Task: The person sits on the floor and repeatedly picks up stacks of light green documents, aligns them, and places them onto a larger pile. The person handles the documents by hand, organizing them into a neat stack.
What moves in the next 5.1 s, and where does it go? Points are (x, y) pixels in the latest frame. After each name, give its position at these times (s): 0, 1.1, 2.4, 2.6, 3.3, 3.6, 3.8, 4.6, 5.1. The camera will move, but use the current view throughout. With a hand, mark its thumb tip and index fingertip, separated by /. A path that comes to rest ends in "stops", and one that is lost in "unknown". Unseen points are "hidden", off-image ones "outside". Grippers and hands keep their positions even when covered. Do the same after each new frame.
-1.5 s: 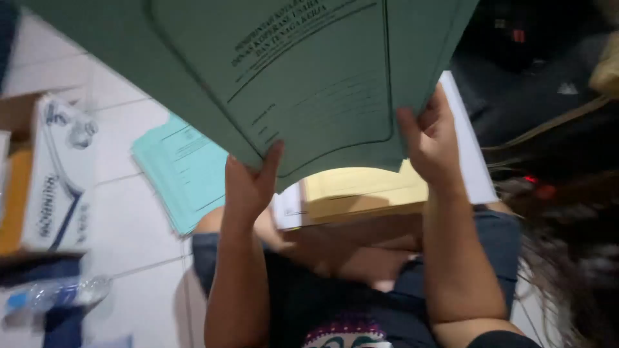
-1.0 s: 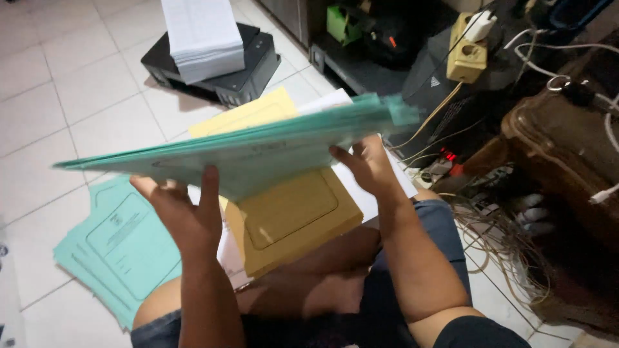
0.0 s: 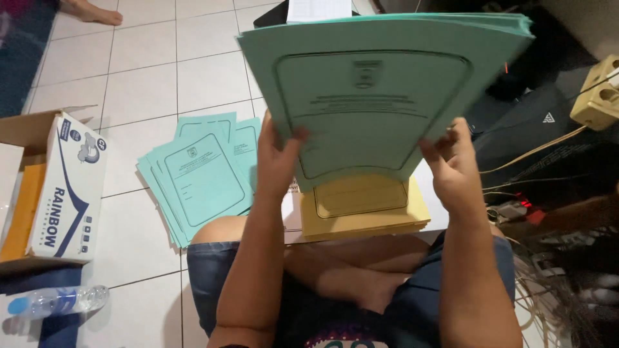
stack of light green documents: (366, 114) (362, 112) (358, 144) (356, 147) (348, 151) (349, 151) (349, 148) (349, 151) (351, 146)
left hand: (305, 132)/(300, 111) (303, 136)/(303, 126) (320, 159)/(303, 148) (317, 161)/(299, 148) (303, 162)/(293, 146) (301, 161)/(291, 146) (299, 162)/(291, 148) (307, 163)/(292, 146) (309, 161)/(292, 144)
right hand: (426, 144)/(433, 130) (475, 16)/(526, 15) (398, 156)/(397, 140) (395, 159)/(397, 145) (381, 166)/(389, 146) (384, 166)/(391, 150) (407, 144)/(410, 140) (380, 155)/(376, 124) (336, 97)/(347, 73)

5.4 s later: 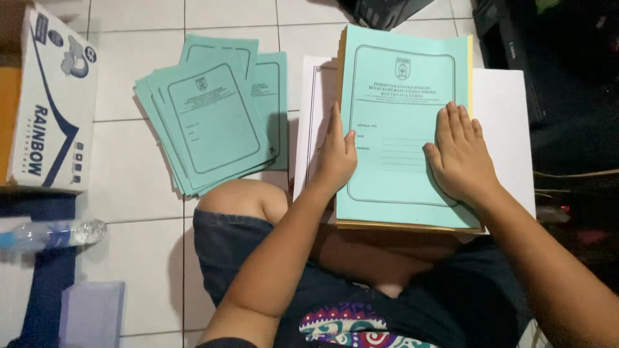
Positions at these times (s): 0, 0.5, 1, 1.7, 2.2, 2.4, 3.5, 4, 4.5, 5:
stack of light green documents: (214, 118) (214, 118) (217, 121) (213, 121) (196, 105) (200, 82) (462, 124) (460, 108) (469, 89) (417, 128)
left hand: (351, 132)/(333, 104) (201, 106)/(205, 98) (195, 154)/(181, 154) (188, 149)/(176, 152) (145, 137)/(135, 118) (124, 129)/(108, 109) (375, 139)/(371, 82) (392, 141)/(395, 112) (375, 137)/(379, 111) (365, 150)/(344, 118)
right hand: (428, 144)/(443, 109) (318, 116)/(331, 99) (263, 136)/(271, 137) (250, 139)/(264, 137) (245, 101)/(266, 85) (259, 60)/(265, 42) (553, 164)/(565, 126) (533, 166)/(538, 135) (514, 164)/(530, 137) (473, 164)/(473, 139)

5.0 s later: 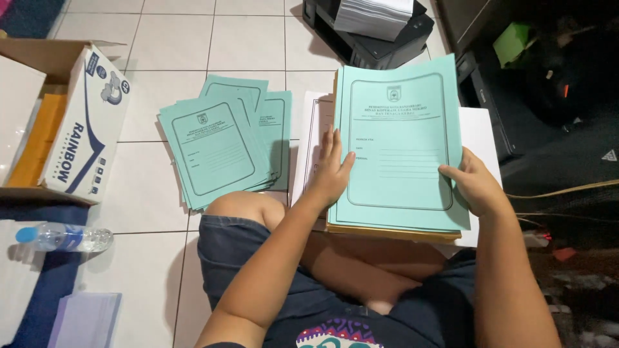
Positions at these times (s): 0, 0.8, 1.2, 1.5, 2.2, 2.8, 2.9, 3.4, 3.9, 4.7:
stack of light green documents: (399, 143) (389, 145) (382, 150) (381, 152) (391, 153) stops
left hand: (352, 152)/(336, 128) (336, 159)/(328, 134) (330, 163)/(323, 139) (332, 161)/(324, 140) (238, 125)/(241, 113) (191, 183)/(186, 182) (189, 182)/(182, 182) (178, 173)/(177, 175) (178, 172)/(179, 172) (188, 175)/(186, 175)
right hand: (441, 164)/(442, 147) (431, 159)/(446, 143) (483, 151)/(460, 141) (520, 157)/(497, 144) (385, 127)/(397, 96) (260, 179)/(269, 168) (262, 179)/(271, 164) (254, 175)/(266, 162) (251, 174)/(263, 164) (244, 170)/(265, 162)

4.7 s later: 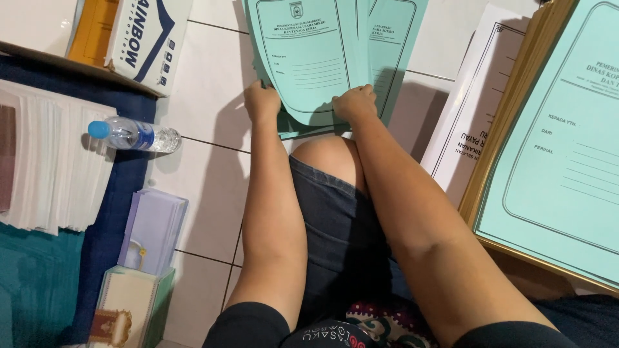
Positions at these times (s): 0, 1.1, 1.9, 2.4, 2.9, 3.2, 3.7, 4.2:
stack of light green documents: (305, 53) (304, 53) outside outside outside outside outside outside
left hand: (267, 85)/(262, 84) (272, 93)/(267, 76) (486, 136)/(472, 82) outside outside outside outside outside
right hand: (336, 97)/(361, 91) (338, 83)/(366, 90) outside outside outside outside outside outside

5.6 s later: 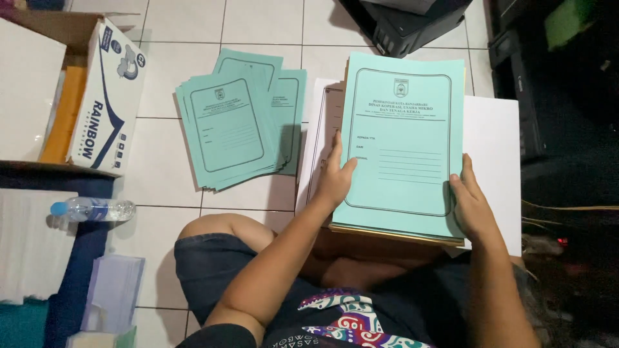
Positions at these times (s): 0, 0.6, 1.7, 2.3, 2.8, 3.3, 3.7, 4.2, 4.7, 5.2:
stack of light green documents: (226, 124) (226, 124) (229, 122) (226, 121) (227, 122) (225, 121) (207, 113) (378, 63) (393, 116) (445, 125)
left hand: (352, 158)/(336, 133) (225, 134)/(226, 125) (203, 163)/(197, 159) (196, 156)/(196, 158) (205, 164)/(199, 166) (206, 160)/(197, 163) (189, 136)/(190, 145) (307, 132)/(294, 106) (338, 145)/(322, 113) (361, 143)/(363, 118)
right hand: (455, 174)/(467, 157) (342, 165)/(354, 119) (283, 160)/(283, 159) (272, 152)/(278, 156) (271, 157)/(280, 149) (264, 151)/(273, 134) (246, 133)/(248, 112) (448, 179)/(479, 132) (454, 169)/(461, 143) (486, 167)/(511, 137)

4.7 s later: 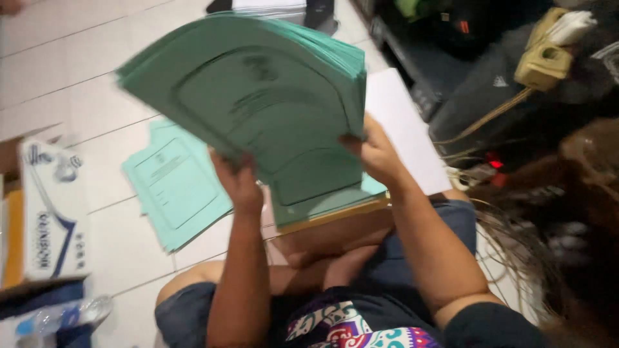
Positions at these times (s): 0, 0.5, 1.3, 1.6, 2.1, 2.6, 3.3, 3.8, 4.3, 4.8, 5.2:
stack of light green documents: (276, 116) (303, 105) (296, 118) (308, 116) (319, 111) (311, 135) (314, 135) stops
left hand: (250, 158)/(222, 138) (244, 145)/(236, 125) (186, 106)/(150, 70) (238, 149)/(235, 167) (275, 150)/(256, 136) (270, 157)/(256, 149) (271, 164)/(257, 152) (239, 170)/(228, 153) (155, 219)/(151, 216) (171, 221)/(159, 226) (167, 227)/(167, 227)
right hand: (340, 137)/(334, 114) (351, 124)/(355, 94) (377, 112)/(384, 91) (361, 134)/(361, 107) (366, 132)/(378, 104) (347, 146)/(351, 122) (355, 134)/(363, 114) (360, 129)/(373, 102) (171, 223)/(167, 198) (227, 190)/(238, 171) (216, 192)/(229, 177)

